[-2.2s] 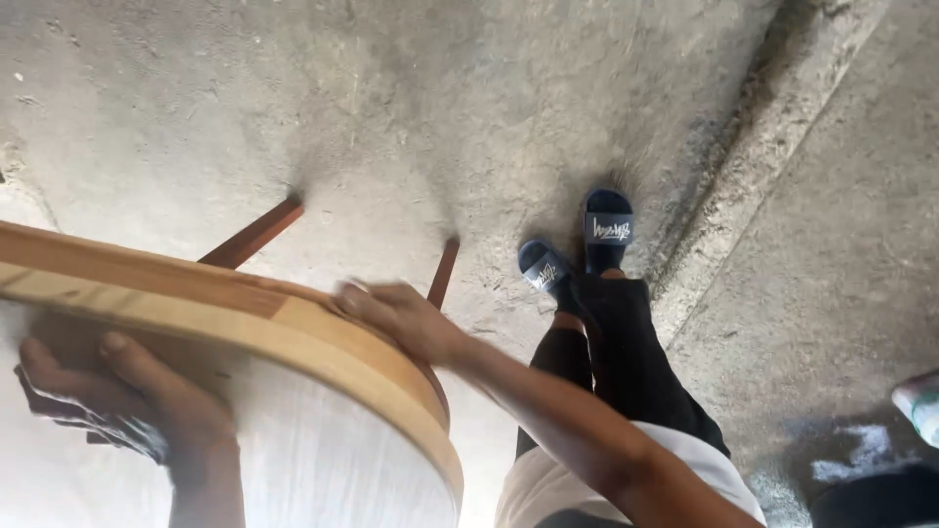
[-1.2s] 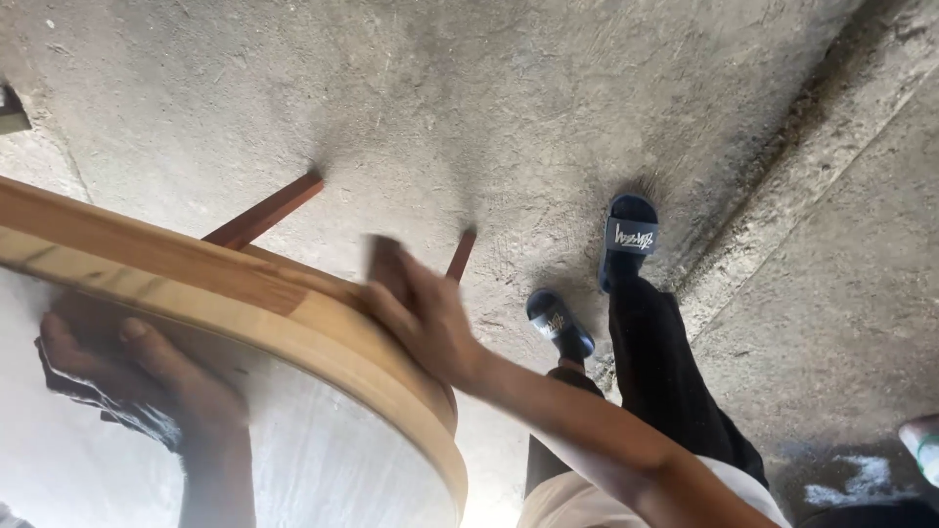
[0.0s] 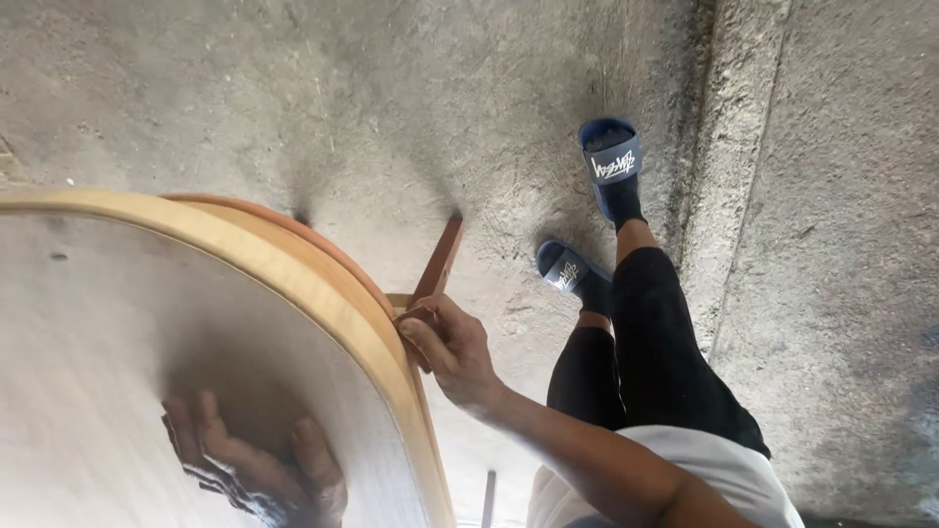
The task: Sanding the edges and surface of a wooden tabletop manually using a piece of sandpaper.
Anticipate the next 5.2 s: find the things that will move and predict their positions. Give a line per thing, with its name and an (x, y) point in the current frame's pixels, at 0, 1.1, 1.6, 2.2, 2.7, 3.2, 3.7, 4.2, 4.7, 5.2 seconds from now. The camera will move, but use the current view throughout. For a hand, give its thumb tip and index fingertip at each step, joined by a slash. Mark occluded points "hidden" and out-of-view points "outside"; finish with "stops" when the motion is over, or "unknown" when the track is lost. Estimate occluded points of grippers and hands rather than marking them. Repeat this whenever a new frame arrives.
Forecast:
folded brown sandpaper: (415, 326) (225, 179) (454, 515) outside outside outside outside (190, 192) (93, 157) (69, 160)
left hand: (303, 416)/(208, 397) (276, 419)/(226, 408) (308, 437)/(236, 438) outside outside outside outside (71, 361)/(62, 428) (54, 370)/(72, 420) (37, 371)/(52, 425)
right hand: (409, 328)/(400, 328) (233, 180)/(250, 192) (431, 493)/(407, 485) outside outside outside outside (157, 162)/(166, 182) (92, 153)/(127, 168) (48, 154)/(75, 149)

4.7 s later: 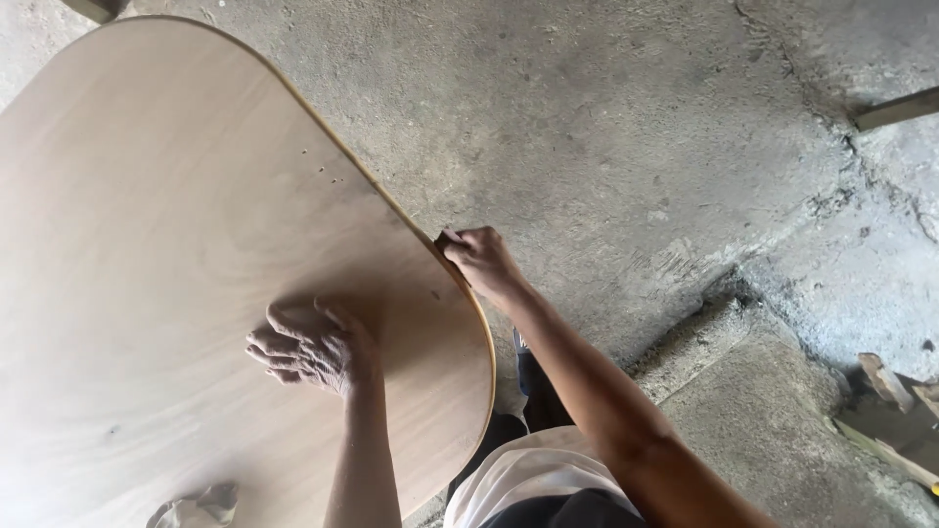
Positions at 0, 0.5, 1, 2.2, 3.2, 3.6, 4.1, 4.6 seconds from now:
folded brown sandpaper: (446, 245) (450, 251) (455, 247) (443, 243) (477, 293) (480, 292) (478, 296) (474, 287)
right hand: (454, 251)/(447, 258) (458, 255)/(449, 240) (460, 256)/(448, 258) (446, 253)/(438, 246) (481, 289)/(468, 273) (475, 295)/(463, 277) (477, 294)/(461, 280) (472, 289)/(458, 270)

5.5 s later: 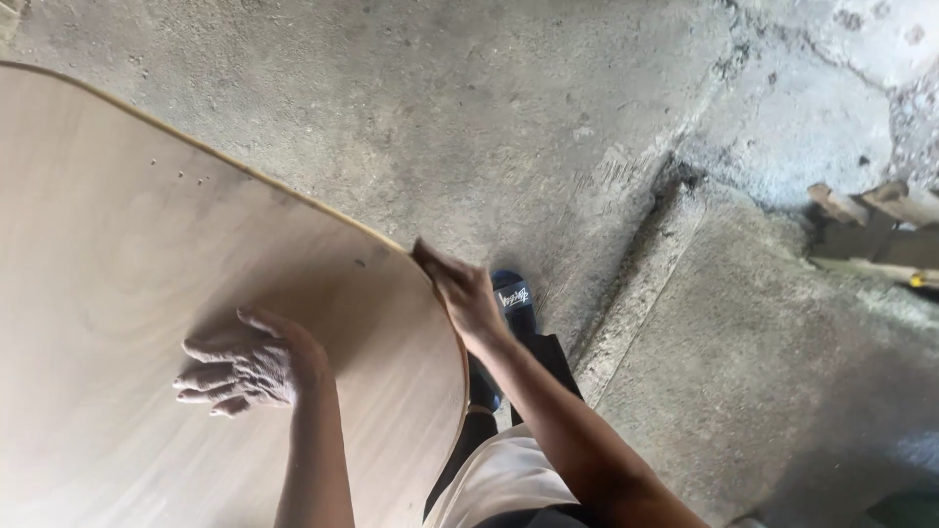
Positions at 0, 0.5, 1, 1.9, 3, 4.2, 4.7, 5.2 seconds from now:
folded brown sandpaper: (424, 257) (421, 254) (411, 252) (465, 321) (468, 315) (423, 264) (428, 270) (436, 275)
right hand: (436, 274)/(425, 274) (441, 267)/(426, 259) (429, 260)/(408, 247) (467, 318)/(452, 298) (469, 314)/(457, 294) (441, 264)/(422, 252) (442, 271)/(426, 254) (446, 270)/(429, 255)

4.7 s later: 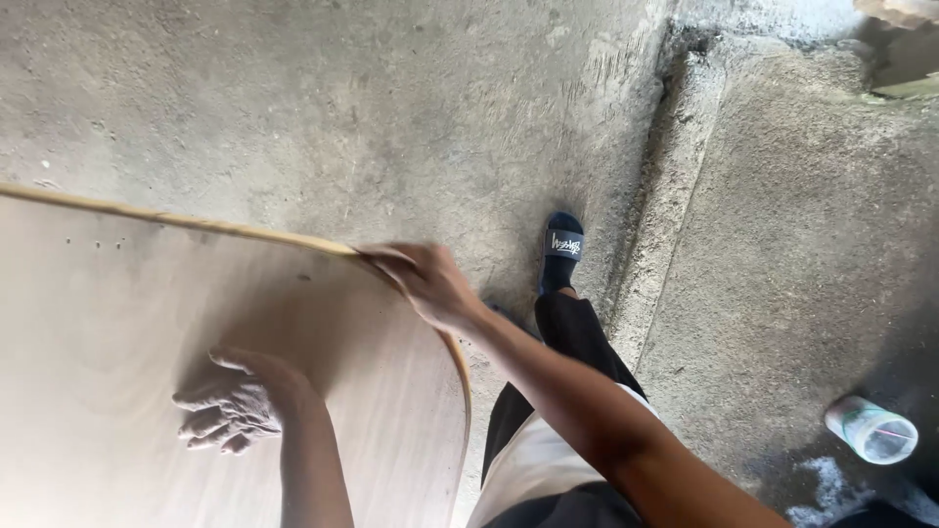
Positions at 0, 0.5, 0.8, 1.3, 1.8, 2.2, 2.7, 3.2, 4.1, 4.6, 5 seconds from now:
folded brown sandpaper: (373, 261) (383, 264) (409, 281) (408, 290) (383, 269) (445, 328) (447, 335) (445, 339) (394, 302) (387, 308) (329, 269)
right hand: (387, 259)/(366, 245) (391, 256)/(370, 244) (410, 287)/(392, 272) (407, 295)/(387, 281) (403, 275)/(389, 256) (444, 338)/(431, 307) (443, 337)/(426, 313) (436, 332)/(417, 310) (415, 308)/(381, 288) (421, 304)/(383, 286) (357, 277)/(335, 256)

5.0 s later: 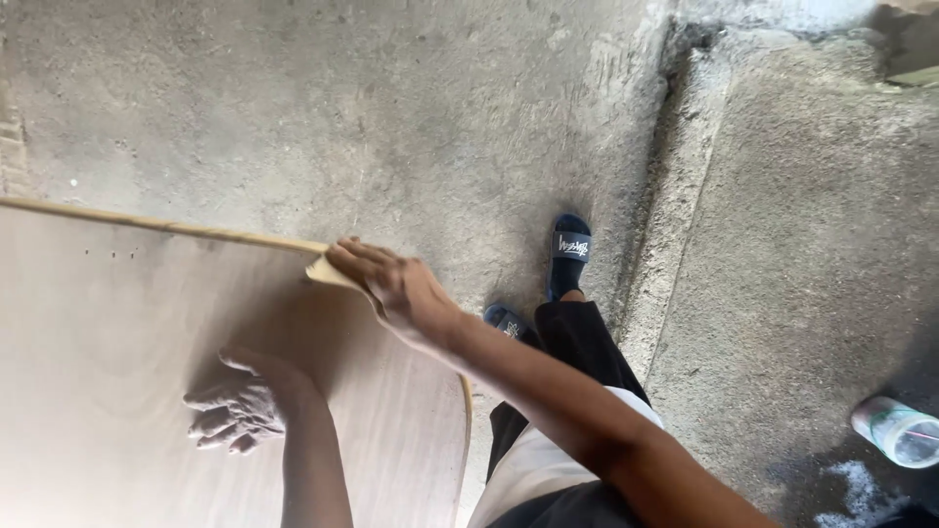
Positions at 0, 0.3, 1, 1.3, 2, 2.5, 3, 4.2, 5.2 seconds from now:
folded brown sandpaper: (330, 270) (453, 344) (353, 251) (394, 269) (244, 245) (229, 251) (175, 240) (146, 230) (170, 208)
left hand: (224, 352)/(187, 406) (225, 351)/(189, 404) (223, 353)/(187, 407) (228, 350)/(191, 405) (227, 349)/(188, 403) (230, 343)/(190, 397) (238, 343)/(191, 393) (167, 319)/(135, 374) (114, 319)/(115, 383)
right hand: (357, 278)/(335, 257) (446, 345)/(434, 319) (378, 259)/(362, 252) (404, 274)/(382, 254) (301, 234)/(245, 234) (286, 237)/(237, 239) (232, 232)/(184, 230) (184, 234)/(127, 227) (195, 211)/(199, 225)

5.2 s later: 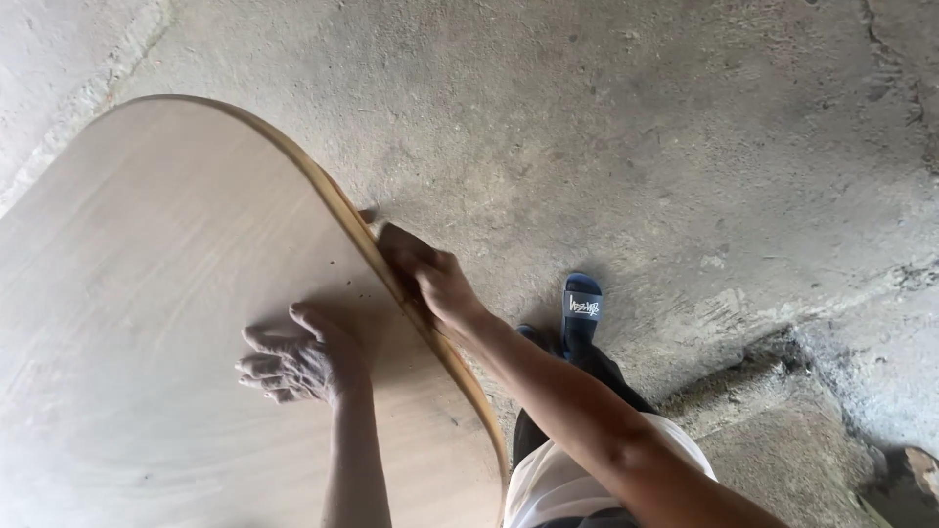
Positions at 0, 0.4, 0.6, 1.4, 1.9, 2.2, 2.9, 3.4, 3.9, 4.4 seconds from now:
folded brown sandpaper: (396, 245) (462, 339) (404, 263) (479, 382) (457, 358) (389, 262) (387, 273) (353, 239) (346, 227) (340, 217)
right hand: (413, 270)/(402, 271) (460, 341)/(443, 342) (419, 285)/(404, 279) (472, 389)/(462, 368) (456, 357)/(446, 337) (398, 279)/(387, 265) (392, 281)/(378, 261) (362, 263)/(350, 237) (363, 248)/(345, 227) (372, 243)/(344, 213)

